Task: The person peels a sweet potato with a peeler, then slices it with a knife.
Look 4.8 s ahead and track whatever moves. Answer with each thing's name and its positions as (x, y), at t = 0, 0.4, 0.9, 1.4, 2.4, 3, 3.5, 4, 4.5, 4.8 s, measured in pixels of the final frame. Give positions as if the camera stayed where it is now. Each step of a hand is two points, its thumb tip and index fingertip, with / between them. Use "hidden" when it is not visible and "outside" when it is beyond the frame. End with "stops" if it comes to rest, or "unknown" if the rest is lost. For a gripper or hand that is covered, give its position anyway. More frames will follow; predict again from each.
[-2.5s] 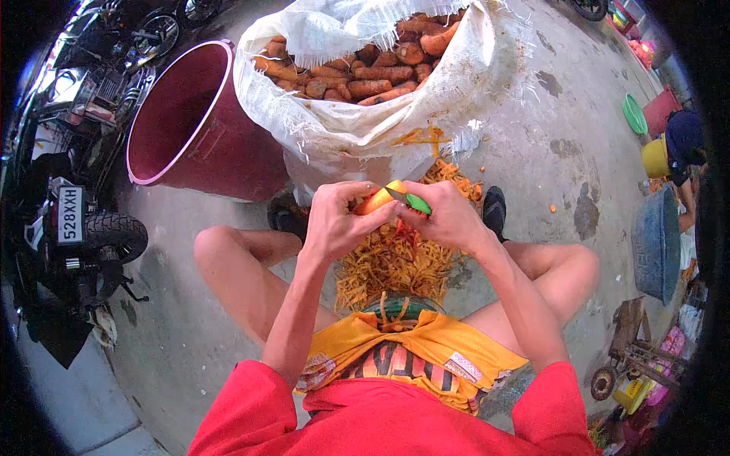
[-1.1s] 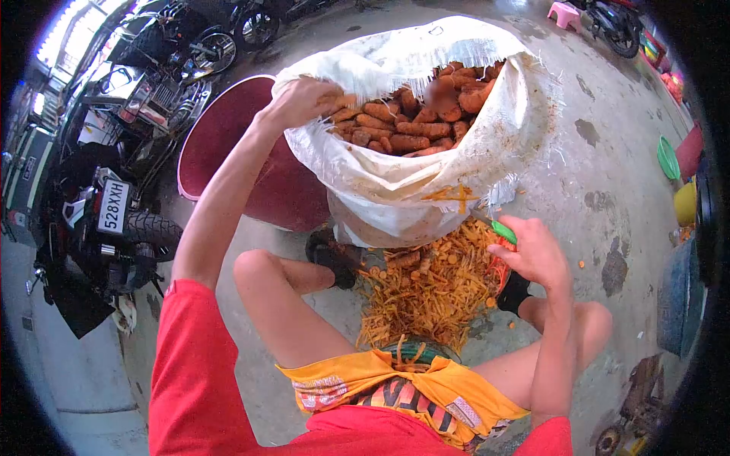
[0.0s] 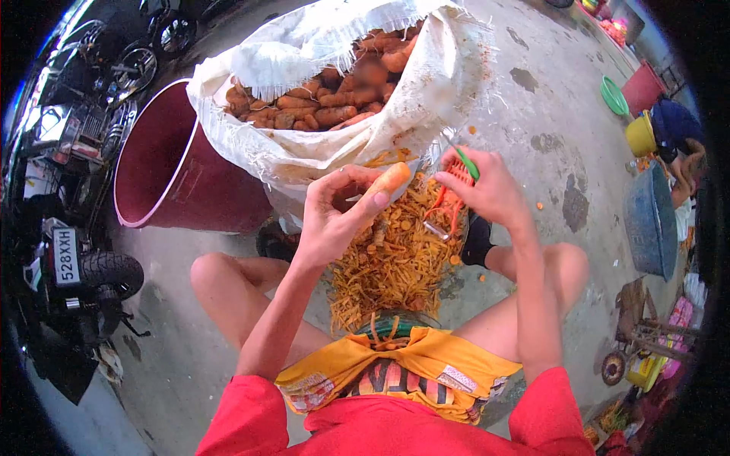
green-handled knife: (463, 158) (418, 193) (498, 158) (438, 154) (464, 154) (434, 147) (444, 156) (510, 111) (459, 155) (463, 183)
orange plastic peeler: (449, 198) (415, 222) (434, 187) (382, 187) (398, 177) (374, 174) (379, 181) (443, 126) (406, 172) (391, 190)
slender carrot: (384, 186) (383, 190) (353, 193) (367, 184) (366, 194) (359, 192) (363, 204) (374, 191) (373, 196) (365, 198)
left hand: (389, 197)/(386, 182) (390, 194)/(380, 187) (340, 162)/(362, 151) (361, 150)/(377, 133) (366, 150)/(381, 139) (352, 145)/(374, 132) (364, 141)/(385, 131) (374, 147)/(394, 139) (372, 151)/(389, 139) (369, 141)/(387, 133)
right hand: (440, 178)/(448, 172) (402, 203)/(406, 185) (417, 174)/(432, 149) (371, 184)/(378, 156) (400, 137)/(414, 115) (363, 171)/(376, 135) (363, 184)/(379, 147) (427, 116)/(443, 97) (386, 170)/(400, 137) (385, 189)/(395, 157)

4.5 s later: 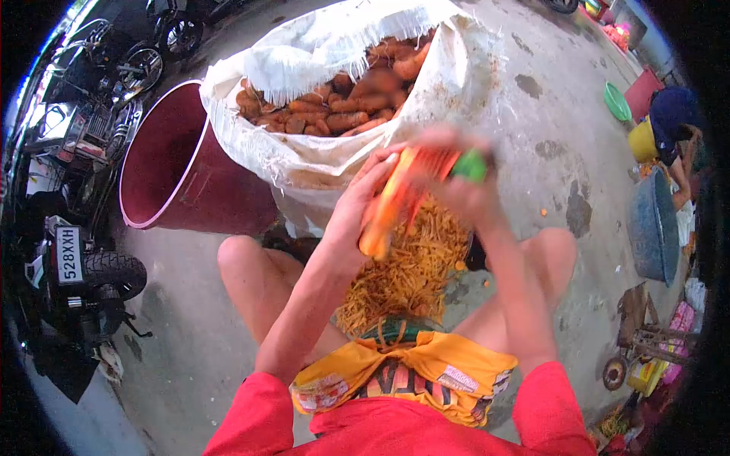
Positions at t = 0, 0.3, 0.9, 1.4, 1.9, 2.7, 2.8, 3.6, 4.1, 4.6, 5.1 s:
green-handled knife: (473, 165) (479, 193) (516, 130) (468, 190) (511, 117) (500, 120) (495, 144) (494, 139) (473, 170) (470, 179) (493, 139)
orange plastic peeler: (422, 180) (410, 198) (453, 146) (395, 214) (448, 135) (444, 140) (437, 164) (423, 166) (407, 204) (410, 205) (446, 151)
slender carrot: (388, 203) (380, 204) (383, 209) (377, 219) (381, 214) (380, 215) (382, 214) (397, 189) (387, 213) (390, 218) (391, 206)
left hand: (388, 159)/(404, 147) (385, 149)/(402, 141) (386, 165)/(403, 165) (381, 161)/(394, 153) (382, 170)/(398, 165) (383, 169)/(393, 167) (382, 169)/(396, 164) (383, 164)/(402, 163) (385, 165)/(408, 157) (396, 167)/(410, 153) (393, 172)/(408, 159)
right hand: (403, 178)/(417, 146) (404, 198)/(414, 167) (442, 136)/(452, 121) (387, 213)/(394, 178) (450, 120)/(458, 108) (435, 123)/(445, 107) (422, 159)/(429, 142) (416, 159)/(430, 131) (395, 199)/(403, 171) (413, 177)/(425, 149) (433, 147)/(444, 131)

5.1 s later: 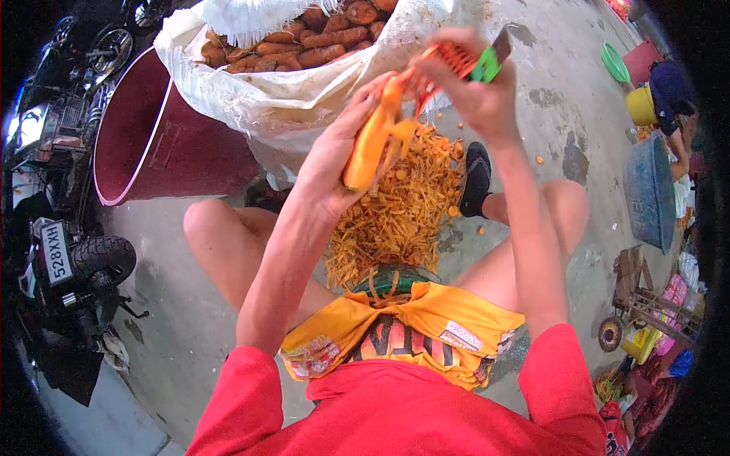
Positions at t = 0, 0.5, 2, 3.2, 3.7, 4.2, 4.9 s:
green-handled knife: (492, 58) (523, 46) (415, 117) (440, 81) (468, 74) (430, 103) (523, 88)
orange plastic peeler: (436, 71) (456, 56) (420, 154) (447, 125) (469, 120) (437, 143) (454, 122)
slender carrot: (373, 137) (376, 138) (366, 112) hidden hidden hidden hidden
thick tapered carrot: (334, 38) (334, 38) (334, 38) (339, 36) (294, 12) (385, 115) (373, 142)
left hand: (372, 97)/(390, 83) (374, 96)/(394, 86) (386, 116)/(375, 109) (326, 34)/(318, 31) (284, 5)/(288, 7) (404, 105)/(391, 95) (368, 102)/(384, 96)
right hand: (420, 66)/(431, 49) (452, 43)/(465, 30) (405, 134)/(418, 118) (437, 108)/(442, 86) (462, 99)/(468, 76) (420, 132)/(431, 111) (440, 111)/(455, 82)

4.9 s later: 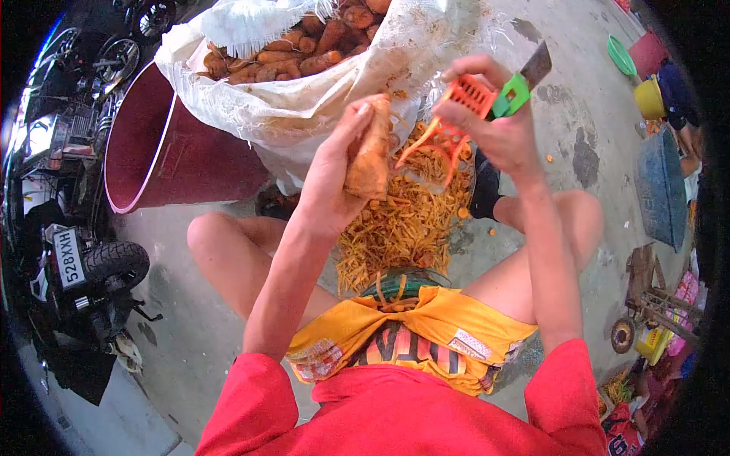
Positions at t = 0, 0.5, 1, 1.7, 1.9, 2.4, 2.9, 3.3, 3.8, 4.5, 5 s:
green-handled knife: (520, 85) (497, 82) (459, 109) (463, 90) (468, 115) (473, 83) (438, 106) (443, 110) (469, 76) (451, 115) (501, 52)
orange plastic peeler: (449, 125) (434, 116) (407, 130) (411, 109) (400, 140) (418, 96) (385, 139) (378, 149) (410, 99) (384, 149) (434, 76)
thick tapered carrot: (370, 148) (383, 164) (371, 176) (361, 170) (363, 164) (363, 169) (351, 151) (360, 161) (359, 159) (359, 171) (358, 164)
left hand: (362, 108)/(379, 101) (381, 121)/(397, 111) (365, 124)/(384, 116) (359, 120)/(375, 121) (358, 115)/(375, 110) (357, 122)/(385, 115) (341, 113)/(365, 105) (346, 116)/(368, 107) (344, 113)/(368, 101) (349, 115)/(369, 112) (347, 119)/(372, 111)
right hand: (434, 114)/(449, 83) (410, 102)/(424, 78) (391, 119)/(402, 103) (390, 112)/(396, 98) (386, 126)/(389, 108) (403, 92)/(407, 83) (371, 117)/(380, 104) (363, 136)/(369, 118) (388, 88)/(397, 77) (370, 137)/(380, 117) (420, 63)/(437, 41)

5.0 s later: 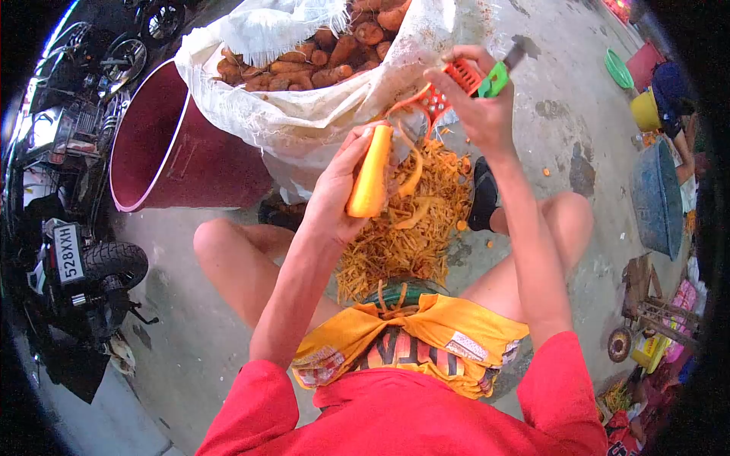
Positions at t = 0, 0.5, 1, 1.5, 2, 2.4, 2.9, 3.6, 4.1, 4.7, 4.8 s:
green-handled knife: (501, 73) (469, 136) (472, 106) (493, 69) (465, 99) (478, 97) (486, 102) (517, 77) (471, 106) (409, 196) (404, 199)
orange plastic peeler: (440, 93) (405, 159) (417, 129) (433, 96) (406, 136) (417, 133) (425, 134) (457, 95) (465, 141) (434, 225) (429, 229)
thick tapered carrot: (370, 172) (372, 170) (372, 173) (370, 172) (376, 174) (383, 177) (393, 180) (393, 171) (408, 189) (391, 201) (388, 199)
left hand: (360, 130)/(382, 124) (367, 124)/(383, 121) (356, 130)/(377, 129) (368, 130)/(380, 132) (372, 132)/(390, 125) (378, 128)/(400, 128) (387, 136)/(404, 128) (376, 135)/(405, 128) (413, 170)/(414, 171) (404, 200)/(404, 198) (400, 203)/(395, 201)
right hand: (429, 82)/(444, 62) (391, 144)/(402, 123) (400, 120)/(409, 104) (429, 76)/(438, 68) (399, 115)/(411, 99) (410, 116)/(420, 97) (399, 119)/(422, 96) (435, 82)/(450, 69) (456, 118)/(469, 109) (431, 206)/(429, 197) (428, 207)/(424, 199)

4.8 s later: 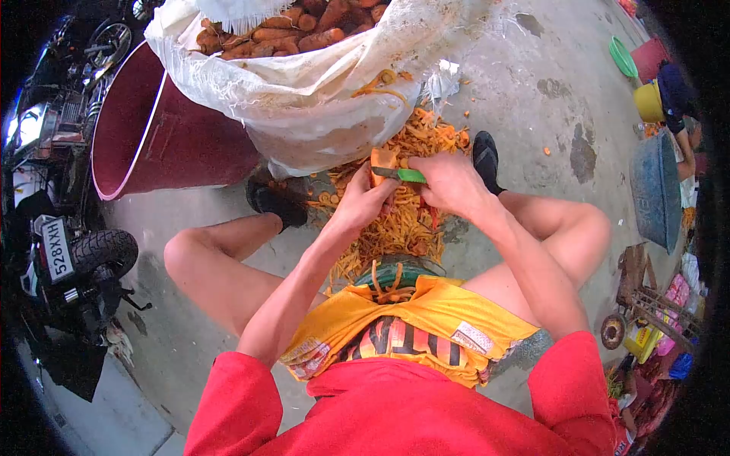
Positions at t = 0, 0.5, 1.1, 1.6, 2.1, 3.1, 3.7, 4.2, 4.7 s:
green-handled knife: (401, 174) (445, 140) (401, 164) (406, 165) (431, 154) (416, 146) (441, 133) (449, 124) (419, 140)
orange plastic peeler: (429, 207) (452, 183) (424, 206) (423, 209) (446, 192) (426, 188) (454, 178) (442, 160) (422, 181)
thick tapered carrot: (383, 173) (382, 173) (377, 171) (375, 175) (371, 177) (101, 134) hidden hidden hidden
short carrot: (321, 40) (321, 40) (321, 40) (321, 40) (321, 40) (321, 40) (316, 30) (385, 122) (374, 148)
left hand: (397, 179)/(391, 176) (400, 186)/(394, 182) (394, 183)/(388, 182) (391, 181)/(384, 180) (390, 184)/(376, 176) (110, 112)/(129, 86) (318, 37)/(324, 16) (400, 128)/(395, 114) (384, 156)/(371, 146)
right hand: (427, 184)/(423, 174) (447, 162)/(458, 159) (422, 175)/(422, 172) (416, 180)/(420, 172) (443, 173)/(450, 170) (415, 168)/(429, 154) (447, 156)/(447, 134) (432, 145)/(441, 129) (417, 150)/(414, 138)

